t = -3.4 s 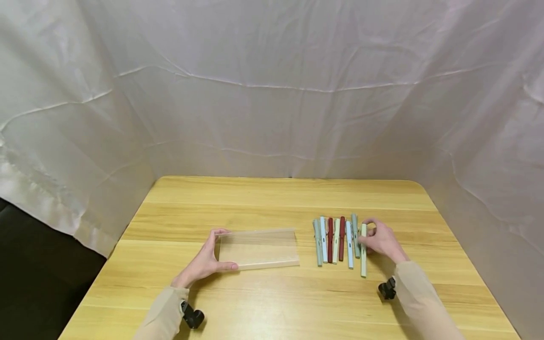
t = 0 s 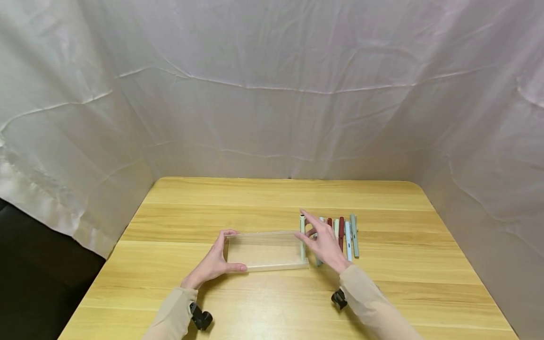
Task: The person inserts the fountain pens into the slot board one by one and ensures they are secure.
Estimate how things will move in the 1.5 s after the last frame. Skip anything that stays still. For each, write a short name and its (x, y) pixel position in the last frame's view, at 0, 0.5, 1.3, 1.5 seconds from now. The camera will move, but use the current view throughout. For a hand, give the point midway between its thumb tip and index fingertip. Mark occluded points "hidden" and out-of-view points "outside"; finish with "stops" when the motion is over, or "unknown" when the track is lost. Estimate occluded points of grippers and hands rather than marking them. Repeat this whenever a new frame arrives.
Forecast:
right hand: (300, 222) (299, 222) (318, 224) (325, 225)

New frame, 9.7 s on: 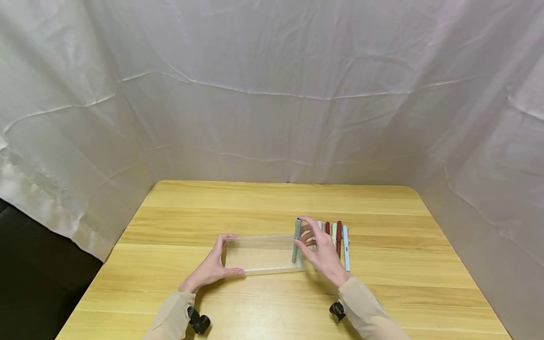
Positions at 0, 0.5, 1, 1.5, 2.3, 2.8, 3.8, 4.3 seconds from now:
right hand: (299, 231) (296, 233) (294, 233) (293, 230) (298, 231) (311, 230) (337, 228) (346, 227)

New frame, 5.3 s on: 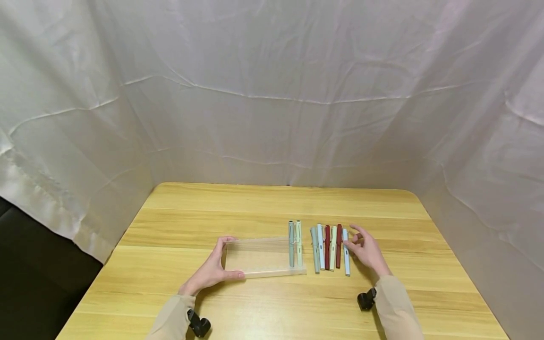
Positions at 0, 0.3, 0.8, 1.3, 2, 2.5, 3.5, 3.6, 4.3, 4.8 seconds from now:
light blue fountain pen: (346, 252) (346, 252) (346, 252) (346, 252) (347, 253) (350, 252) (343, 245) (341, 244) (324, 239) (311, 239)
right hand: (349, 234) (348, 233) (346, 232) (346, 232) (346, 234) (348, 233) (344, 224) (343, 223) (331, 227) (317, 228)

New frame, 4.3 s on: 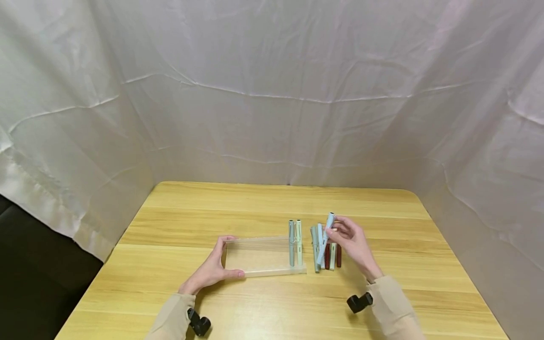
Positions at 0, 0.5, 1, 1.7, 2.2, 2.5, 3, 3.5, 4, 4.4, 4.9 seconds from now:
light blue fountain pen: (325, 239) (312, 239) (300, 240) (291, 243) (287, 246) stops
right hand: (331, 227) (317, 228) (304, 229) (292, 234) (288, 233) (286, 235) (285, 237) (284, 236) (283, 232) stops

